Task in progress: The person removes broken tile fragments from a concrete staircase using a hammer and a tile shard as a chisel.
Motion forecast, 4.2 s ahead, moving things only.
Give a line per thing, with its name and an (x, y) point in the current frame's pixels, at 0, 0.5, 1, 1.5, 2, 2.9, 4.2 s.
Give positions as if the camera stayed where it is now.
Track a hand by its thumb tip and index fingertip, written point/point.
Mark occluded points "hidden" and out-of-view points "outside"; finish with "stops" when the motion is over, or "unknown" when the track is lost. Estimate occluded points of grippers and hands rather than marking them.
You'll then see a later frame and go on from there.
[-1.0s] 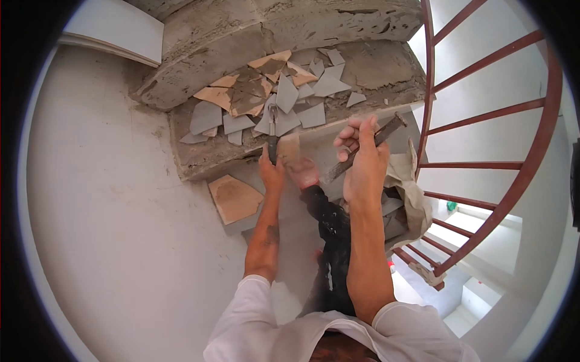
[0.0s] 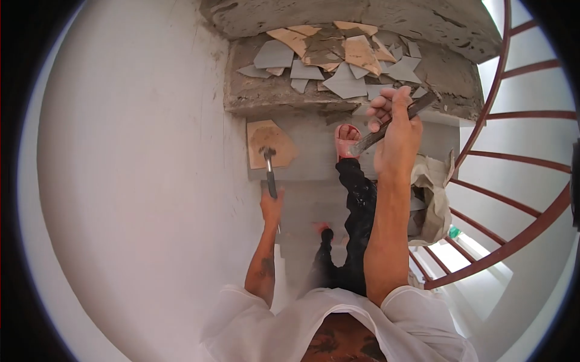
claw hammer with black grip: (270, 170) (265, 183) (262, 163) (268, 175) (264, 141) (301, 249) (343, 260)
dark steel chisel: (395, 121) (354, 158) (362, 171) (377, 159) (388, 159) (465, 186) (448, 106)
left hand: (281, 188)/(275, 195) (278, 196)/(273, 201) (273, 172)/(267, 176) (276, 181)/(272, 188) (275, 152)/(270, 158) (304, 267)/(294, 266) (348, 274)/(345, 278)
right hand: (403, 89)/(381, 94) (343, 128)/(333, 134) (358, 145)/(347, 151) (377, 131)/(363, 139) (406, 130)/(386, 137) (479, 184)/(475, 180) (443, 108)/(444, 101)

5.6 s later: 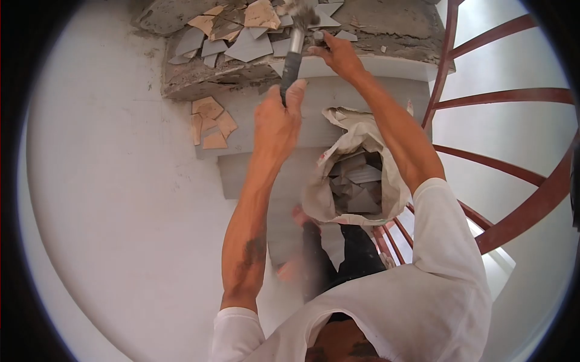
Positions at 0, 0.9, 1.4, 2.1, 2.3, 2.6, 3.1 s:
claw hammer with black grip: (294, 52) (274, 47) (263, 54) (295, 36) (276, 40) (279, 34) (281, 141)
dark steel chisel: (320, 41) (316, 36) (317, 36) (315, 33) (317, 36) (322, 64) (399, 33)
left hand: (299, 85)/(287, 103) (294, 78)/(281, 89) (296, 80)/(286, 87) (299, 66)/(288, 87) (300, 66)/(290, 84) (290, 69)/(286, 93) (285, 165)/(284, 180)
right hand: (309, 50)/(318, 35) (309, 47)/(316, 34) (310, 47)/(316, 33) (312, 46)/(317, 31) (314, 50)/(317, 36) (319, 65)/(321, 52) (386, 38)/(389, 38)

